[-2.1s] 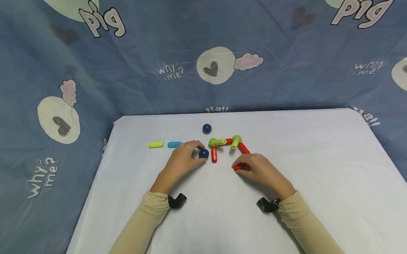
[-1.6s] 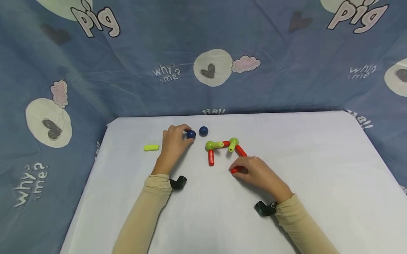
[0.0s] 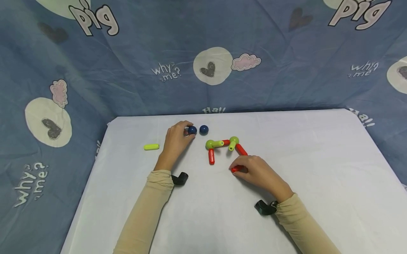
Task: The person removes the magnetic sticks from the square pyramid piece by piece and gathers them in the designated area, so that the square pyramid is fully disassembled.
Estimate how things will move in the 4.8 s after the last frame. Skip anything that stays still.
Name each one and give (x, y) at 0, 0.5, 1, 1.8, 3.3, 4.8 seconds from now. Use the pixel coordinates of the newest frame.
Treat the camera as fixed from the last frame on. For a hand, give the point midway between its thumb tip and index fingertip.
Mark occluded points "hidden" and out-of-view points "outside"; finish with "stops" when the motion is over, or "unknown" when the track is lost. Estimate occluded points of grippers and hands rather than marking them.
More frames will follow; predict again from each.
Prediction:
red magnetic stick: (238, 169) (238, 169) (238, 169) (238, 169) (232, 173) (226, 175)
left hand: (188, 130) (188, 130) (187, 130) (187, 131) (223, 175) (219, 176)
right hand: (226, 172) (226, 172) (226, 172) (226, 172) (236, 171) (238, 169)

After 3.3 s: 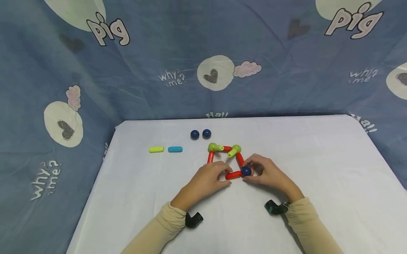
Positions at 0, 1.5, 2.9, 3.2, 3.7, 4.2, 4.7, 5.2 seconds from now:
red magnetic stick: (233, 175) (227, 177) (138, 150) stops
left hand: (225, 177) (221, 177) (133, 151) (132, 150) (133, 151) (133, 150) (133, 149) (131, 144)

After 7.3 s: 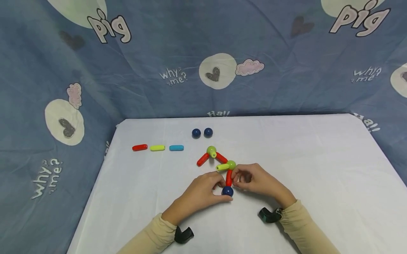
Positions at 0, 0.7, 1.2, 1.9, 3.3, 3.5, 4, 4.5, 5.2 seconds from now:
dark blue magnetic ball: (228, 192) (227, 202) (218, 185) (218, 182) (216, 171) (221, 159) (223, 135) stops
red magnetic stick: (203, 159) (210, 163) (221, 161) (225, 160) (242, 150) stops
lime yellow magnetic stick: (213, 153) (220, 159) (231, 159) (235, 160) (252, 152) stops
red and green magnetic stick-and-ball assembly: (225, 165) (231, 174) (237, 174) (239, 173) (253, 164) stops
left hand: (222, 193) (218, 197) (216, 185) (217, 182) (214, 171) (218, 158) (220, 135) stops
right hand: (228, 181) (231, 179) (240, 181) (229, 181) (243, 173) stops

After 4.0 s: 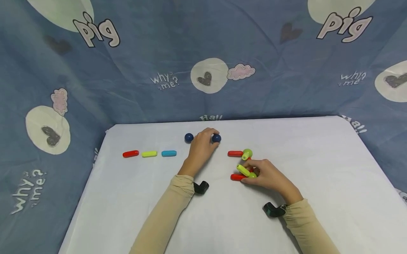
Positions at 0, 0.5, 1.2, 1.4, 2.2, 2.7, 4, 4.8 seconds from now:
lime yellow magnetic stick: (245, 156) (245, 155) (245, 156) (245, 156) (246, 155) (246, 155) (245, 156) (240, 163)
left hand: (213, 138) (213, 139) (210, 138) (210, 138) (210, 138) (209, 138) (210, 139) (225, 153)

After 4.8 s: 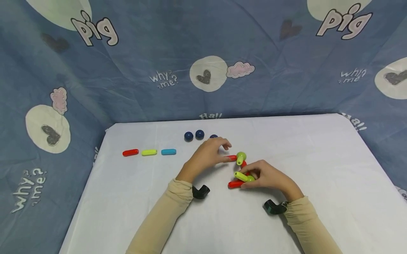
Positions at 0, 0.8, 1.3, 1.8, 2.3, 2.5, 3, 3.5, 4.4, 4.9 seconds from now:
red magnetic stick: (230, 159) (226, 166) (226, 167) (227, 167) (228, 168) (226, 167) (227, 168) (217, 166) (144, 162) (130, 167)
lime yellow magnetic stick: (240, 161) (237, 168) (237, 171) (239, 170) (238, 172) (233, 173) stops
red and green magnetic stick-and-ball assembly: (243, 174) (242, 182) (243, 184) (245, 185) (247, 186) (250, 186) stops
left hand: (225, 152) (220, 168) (221, 168) (226, 168) (225, 168) (223, 168) (223, 169) (213, 167) (142, 163) (128, 168)
right hand: (234, 181) (232, 165) (232, 166) stops

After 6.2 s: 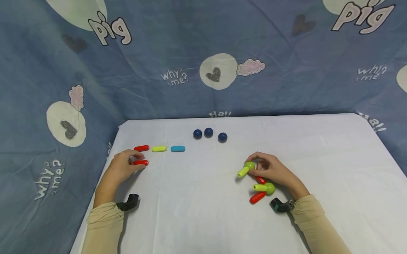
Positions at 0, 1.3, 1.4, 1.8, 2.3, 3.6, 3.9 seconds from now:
lime yellow magnetic stick: (243, 171) (242, 171) (242, 171) (239, 170) (239, 170) (223, 168) (208, 166)
left hand: (140, 162) (234, 172) (237, 172) (233, 169) (234, 170) (218, 169) (203, 166)

